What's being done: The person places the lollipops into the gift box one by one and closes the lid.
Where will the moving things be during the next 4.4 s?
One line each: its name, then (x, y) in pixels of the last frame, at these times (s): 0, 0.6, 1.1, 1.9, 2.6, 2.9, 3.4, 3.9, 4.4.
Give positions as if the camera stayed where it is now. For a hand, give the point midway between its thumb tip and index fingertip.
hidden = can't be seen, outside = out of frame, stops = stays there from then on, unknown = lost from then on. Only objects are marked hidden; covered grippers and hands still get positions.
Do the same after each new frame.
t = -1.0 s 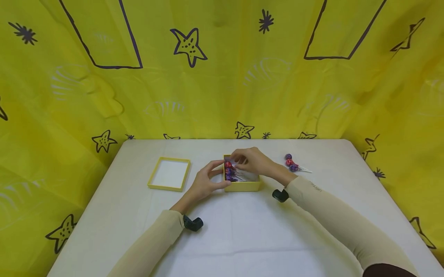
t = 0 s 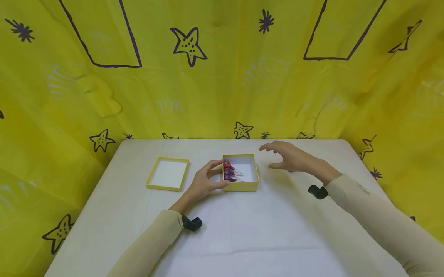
purple lollipop: (293, 167) (293, 167) (293, 167) (292, 168) (292, 168) (292, 168) (289, 165) (281, 157) (268, 150)
right hand: (268, 159) (283, 164) (295, 169) (295, 169) (294, 169) (294, 170) (292, 167) (285, 159) (271, 151)

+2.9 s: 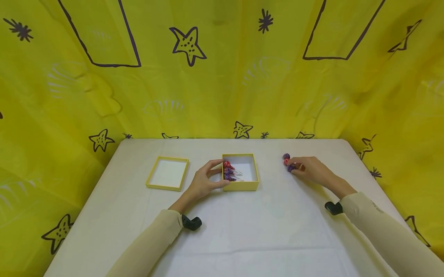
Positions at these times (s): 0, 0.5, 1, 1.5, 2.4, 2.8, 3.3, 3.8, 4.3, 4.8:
purple lollipop: (291, 168) (288, 164) (280, 156) (267, 149) (240, 157) (236, 166) (234, 173) stops
right hand: (294, 170) (292, 167) (284, 159) (271, 151) (243, 159) (239, 168) (238, 175) stops

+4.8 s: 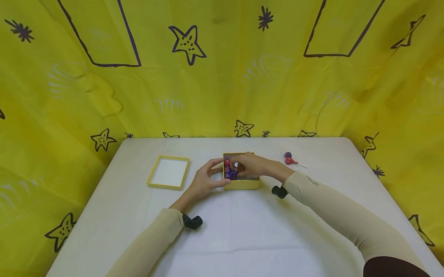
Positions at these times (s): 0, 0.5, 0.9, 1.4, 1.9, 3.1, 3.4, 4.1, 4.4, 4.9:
red lollipop: (289, 161) (289, 161) (289, 161) (289, 161) (289, 161) (289, 160) (289, 160) (288, 161) (286, 158) (279, 152)
right hand: (238, 175) (240, 165) (247, 156) (258, 154) (279, 158) (291, 164) (291, 163) (291, 164) (289, 160) (283, 155)

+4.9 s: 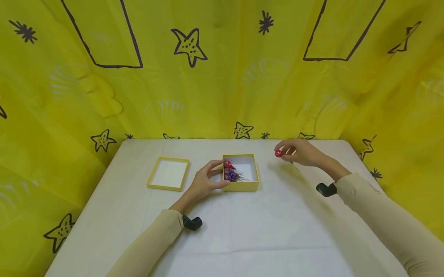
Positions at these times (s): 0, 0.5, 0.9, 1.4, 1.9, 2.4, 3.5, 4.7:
red lollipop: (279, 153) (269, 148) (260, 146) (246, 150) (236, 161) (235, 167) stops
right hand: (282, 156) (273, 150) (264, 148) (249, 152) (239, 163) (238, 169) (236, 170) (238, 166)

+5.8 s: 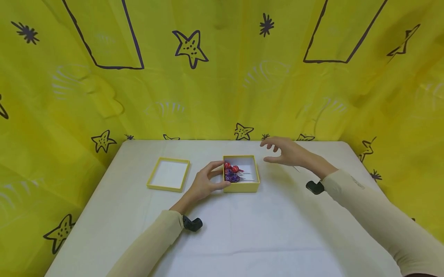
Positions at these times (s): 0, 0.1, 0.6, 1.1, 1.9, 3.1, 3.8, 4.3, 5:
purple lollipop: (287, 158) (287, 158) (287, 158) (287, 158) (287, 157) (283, 151) (266, 147) (253, 148) (239, 164)
right hand: (266, 154) (270, 154) (282, 153) (286, 155) (287, 159) (285, 154) (269, 151) (256, 151) (242, 167)

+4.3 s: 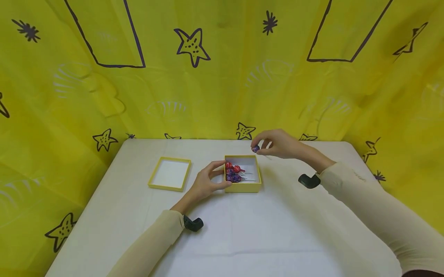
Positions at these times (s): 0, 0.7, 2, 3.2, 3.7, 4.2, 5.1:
purple lollipop: (255, 148) (240, 164) (236, 176) (236, 175) (236, 176) (236, 176) hidden
left hand: (231, 173) (231, 173) (232, 173) (232, 173) (232, 173) (228, 172) (194, 161)
right hand: (258, 151) (243, 167) (238, 180) (238, 178) (239, 177) (239, 171) (218, 166)

